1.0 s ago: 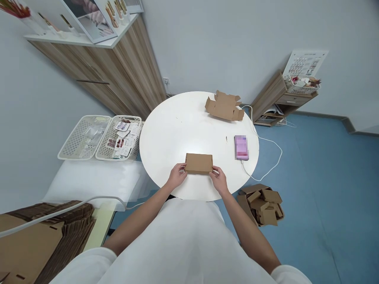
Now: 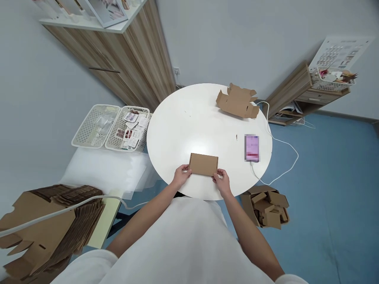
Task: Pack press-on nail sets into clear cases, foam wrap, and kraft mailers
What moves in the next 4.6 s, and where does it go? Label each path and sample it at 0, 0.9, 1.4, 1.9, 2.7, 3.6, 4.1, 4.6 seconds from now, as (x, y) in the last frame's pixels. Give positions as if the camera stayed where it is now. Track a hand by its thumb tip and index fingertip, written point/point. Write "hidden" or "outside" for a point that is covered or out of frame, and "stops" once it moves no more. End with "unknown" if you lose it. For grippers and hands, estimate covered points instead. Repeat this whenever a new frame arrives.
folded kraft mailer box: (204, 165) (205, 166) (207, 176) (227, 182) (347, 252) hidden hidden hidden
left hand: (192, 170)/(190, 166) (192, 170)/(192, 164) (194, 177)/(192, 169) (213, 185)/(212, 175) (302, 240)/(299, 225) (197, 188)/(198, 183) (173, 187)/(174, 183) (171, 186)/(170, 183)
right hand: (215, 174)/(217, 171) (214, 178)/(217, 176) (218, 187)/(224, 184) (236, 197)/(240, 193) (303, 258)/(315, 262) (215, 204)/(215, 196) (195, 197)/(194, 192) (195, 181)/(194, 179)

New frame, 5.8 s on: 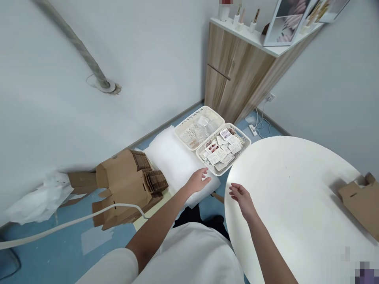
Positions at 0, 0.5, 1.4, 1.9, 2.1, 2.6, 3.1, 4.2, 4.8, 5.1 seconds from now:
clear plastic case: hidden hidden (200, 133) (208, 136) (224, 160) (282, 243) outside outside outside (286, 256)
left hand: (211, 178)/(209, 169) (200, 142)/(197, 136) (197, 138)/(197, 131) (202, 137)/(200, 130) (218, 161)/(217, 150) (276, 240)/(268, 218) outside/(306, 263) outside outside/(309, 269) (281, 266)/(275, 228)
right hand: (233, 188)/(231, 185) (215, 147)/(214, 144) (203, 137)/(206, 132) (212, 141)/(215, 135) (233, 169)/(233, 162) (310, 271)/(298, 248) outside outside outside (289, 278)/(293, 255)

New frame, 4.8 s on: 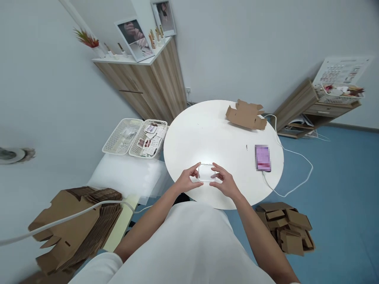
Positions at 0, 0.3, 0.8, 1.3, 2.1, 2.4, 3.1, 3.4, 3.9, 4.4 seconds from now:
clear plastic case: (206, 173) (190, 167) (120, 143) (123, 143) hidden hidden hidden hidden hidden hidden
press-on nail set card: hidden hidden hidden hidden (150, 152) (145, 146) (169, 149) (190, 159) (217, 174) (222, 176)
left hand: (202, 184)/(202, 163) (186, 173)/(182, 158) (120, 146)/(116, 145) (121, 144)/(117, 140) (150, 157)/(150, 152) (146, 150)/(142, 139) (165, 152)/(169, 151) (186, 162)/(188, 160) (210, 181)/(208, 165) (215, 183)/(217, 168)
right hand: (211, 185)/(211, 170) (194, 176)/(194, 163) (166, 163)/(169, 157) (158, 157)/(161, 153) (151, 154)/(152, 148) (148, 144)/(149, 146) (175, 149)/(178, 145) (197, 166)/(199, 160) (224, 180)/(224, 179) (229, 184)/(228, 182)

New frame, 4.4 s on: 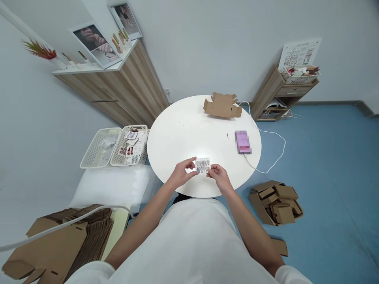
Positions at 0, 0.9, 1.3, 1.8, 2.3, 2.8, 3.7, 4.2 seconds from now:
press-on nail set card: (203, 165) (199, 169) (201, 171) (198, 171) (194, 178) (196, 180) (197, 170) (185, 164)
left hand: (197, 173)/(197, 159) (193, 165)/(194, 163) (195, 167)/(196, 165) (194, 178)/(193, 164) (188, 186)/(188, 171) (189, 187)/(190, 172) (194, 177)/(192, 165) (184, 171)/(179, 161)
right hand: (209, 170)/(209, 169) (208, 175)/(209, 163) (207, 179)/(206, 163) (203, 179)/(205, 163) (196, 184)/(202, 173) (197, 184)/(203, 176) (202, 174)/(204, 168) (190, 166)/(190, 160)

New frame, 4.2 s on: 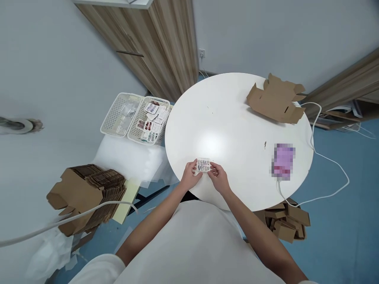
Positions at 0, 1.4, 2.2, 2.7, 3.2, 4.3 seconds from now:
press-on nail set card: (204, 165) (177, 141) stops
clear plastic case: hidden hidden hidden hidden (121, 124) (148, 146)
left hand: (201, 173)/(198, 159) (173, 154)/(170, 144) (151, 170)/(150, 166) (115, 136)/(113, 133) unknown
right hand: (209, 172)/(210, 163) (176, 156)/(184, 145) (181, 167)/(183, 161) (142, 143)/(144, 140) (122, 125)/(126, 117) (157, 150)/(160, 145)

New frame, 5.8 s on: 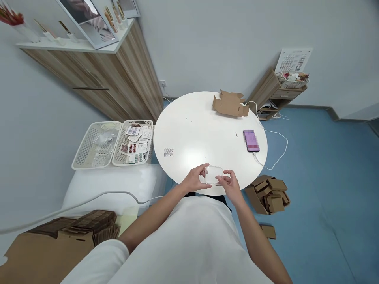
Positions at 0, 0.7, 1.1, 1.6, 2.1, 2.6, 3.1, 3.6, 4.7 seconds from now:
clear plastic case: (214, 175) (224, 163) (236, 160) (231, 164) (226, 171) (225, 169) (224, 165) (214, 166) (210, 168)
left hand: (211, 187)/(211, 165) (224, 174)/(218, 153) (238, 170)/(230, 153) (233, 176)/(225, 156) (226, 184)/(221, 163) (221, 176)/(217, 160) (218, 180)/(217, 171) (211, 177)/(207, 169) (206, 180)/(201, 172)
right hand: (220, 178)/(223, 173) (230, 174)/(228, 160) (243, 171)/(239, 159) (237, 175)/(235, 163) (232, 182)/(232, 170) (231, 178)/(231, 167) (232, 161)/(228, 159) (223, 175)/(222, 167) (216, 181)/(218, 174)

